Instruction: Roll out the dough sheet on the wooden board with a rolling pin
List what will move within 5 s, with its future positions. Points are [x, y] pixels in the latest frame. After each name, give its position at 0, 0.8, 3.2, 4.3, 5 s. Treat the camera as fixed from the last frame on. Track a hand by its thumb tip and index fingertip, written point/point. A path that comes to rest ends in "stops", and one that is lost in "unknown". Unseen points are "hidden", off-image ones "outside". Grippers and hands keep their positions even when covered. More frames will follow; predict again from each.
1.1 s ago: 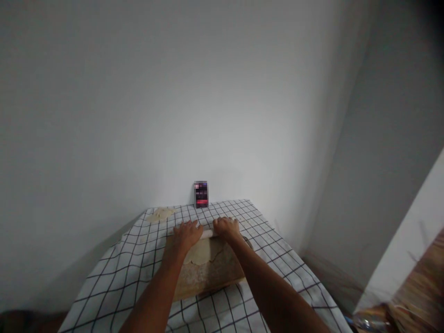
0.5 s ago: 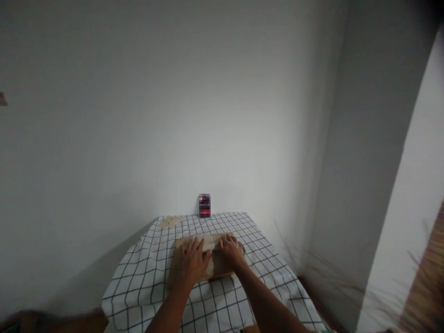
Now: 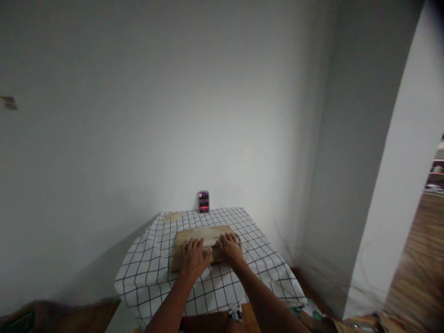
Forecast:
light wooden rolling pin: [210, 242] [210, 234] [210, 236] [209, 232] [209, 238]
left hand: [207, 249]/[204, 240] [205, 225]/[202, 225] [206, 233]/[204, 230] [204, 224]/[202, 224] [206, 240]/[203, 233]
right hand: [219, 242]/[220, 238] [216, 225]/[216, 226] [216, 231]/[216, 231] [214, 221]/[216, 225] [216, 240]/[216, 238]

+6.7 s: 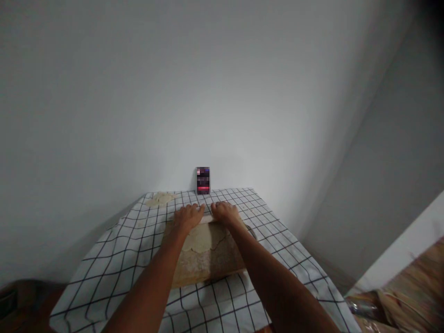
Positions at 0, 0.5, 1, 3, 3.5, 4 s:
light wooden rolling pin: [207, 219] [207, 221] [211, 228] [209, 221] [212, 228] [211, 240]
left hand: [204, 206]/[197, 210] [201, 213]/[197, 212] [206, 230]/[201, 226] [205, 209]/[200, 208] unknown
right hand: [214, 206]/[215, 209] [216, 212]/[215, 213] [219, 226]/[215, 227] [215, 208]/[215, 212] [219, 224]/[217, 223] [219, 247]/[222, 231]

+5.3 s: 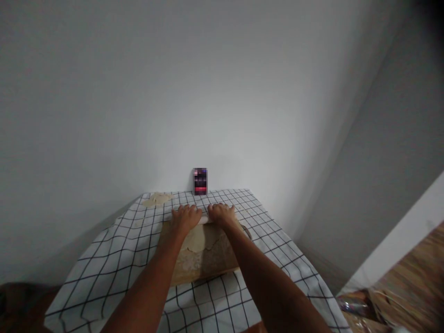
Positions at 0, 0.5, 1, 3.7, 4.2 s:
light wooden rolling pin: [205, 220] [205, 221] [207, 232] [204, 231] [208, 246]
left hand: [198, 211]/[197, 210] [200, 212]/[196, 208] [203, 231]/[200, 223] [206, 238]/[197, 225] [209, 265]/[203, 240]

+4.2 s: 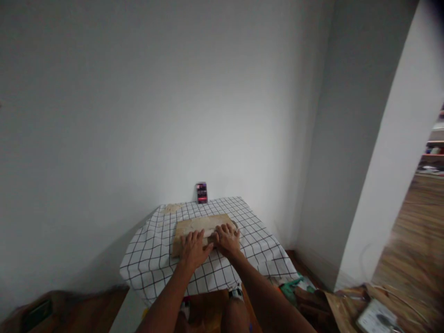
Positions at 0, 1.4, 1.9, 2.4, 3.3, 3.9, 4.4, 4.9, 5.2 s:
light wooden rolling pin: [209, 233] [207, 221] [207, 224] [207, 227] [209, 226] [206, 221] [207, 222] [208, 224] [207, 228]
left hand: [209, 244]/[205, 231] [204, 207]/[200, 213] unknown
right hand: [216, 232]/[215, 230] [209, 204]/[213, 210] unknown

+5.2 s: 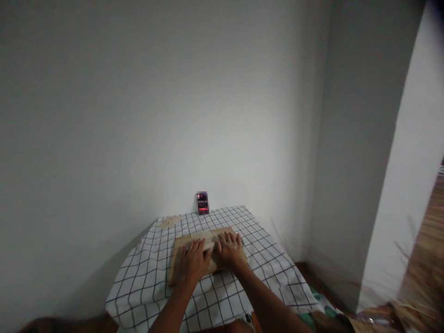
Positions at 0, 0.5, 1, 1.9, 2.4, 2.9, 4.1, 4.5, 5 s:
light wooden rolling pin: [209, 246] [210, 247] [210, 239] [208, 235] [210, 238] [210, 244] [211, 238] stops
right hand: [217, 244]/[216, 241] [217, 246]/[219, 237] [214, 231]/[215, 232] [211, 220]/[215, 224] [215, 230]/[214, 231] [217, 240]/[216, 239] [215, 229]/[215, 230] [212, 223]/[213, 225] [215, 229]/[213, 229]

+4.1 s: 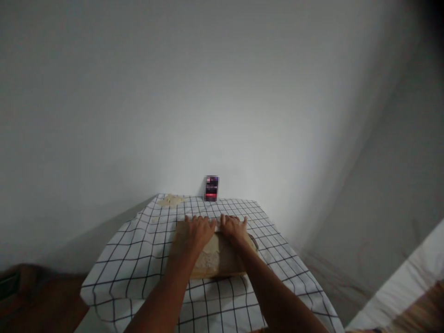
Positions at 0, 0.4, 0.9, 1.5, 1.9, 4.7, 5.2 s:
light wooden rolling pin: [217, 228] [215, 223] [216, 225] [216, 233] [218, 240] stops
left hand: [214, 220]/[210, 222] [210, 211]/[205, 213] [210, 216]/[207, 219] [214, 236]/[211, 225] [216, 250]/[213, 235] [213, 247]/[209, 235] [213, 238]/[208, 235]
right hand: [223, 219]/[222, 220] [220, 210]/[219, 213] [222, 219]/[220, 217] [224, 233]/[222, 231] [223, 245]/[224, 236] [229, 241]/[226, 241] [228, 235]/[224, 234]

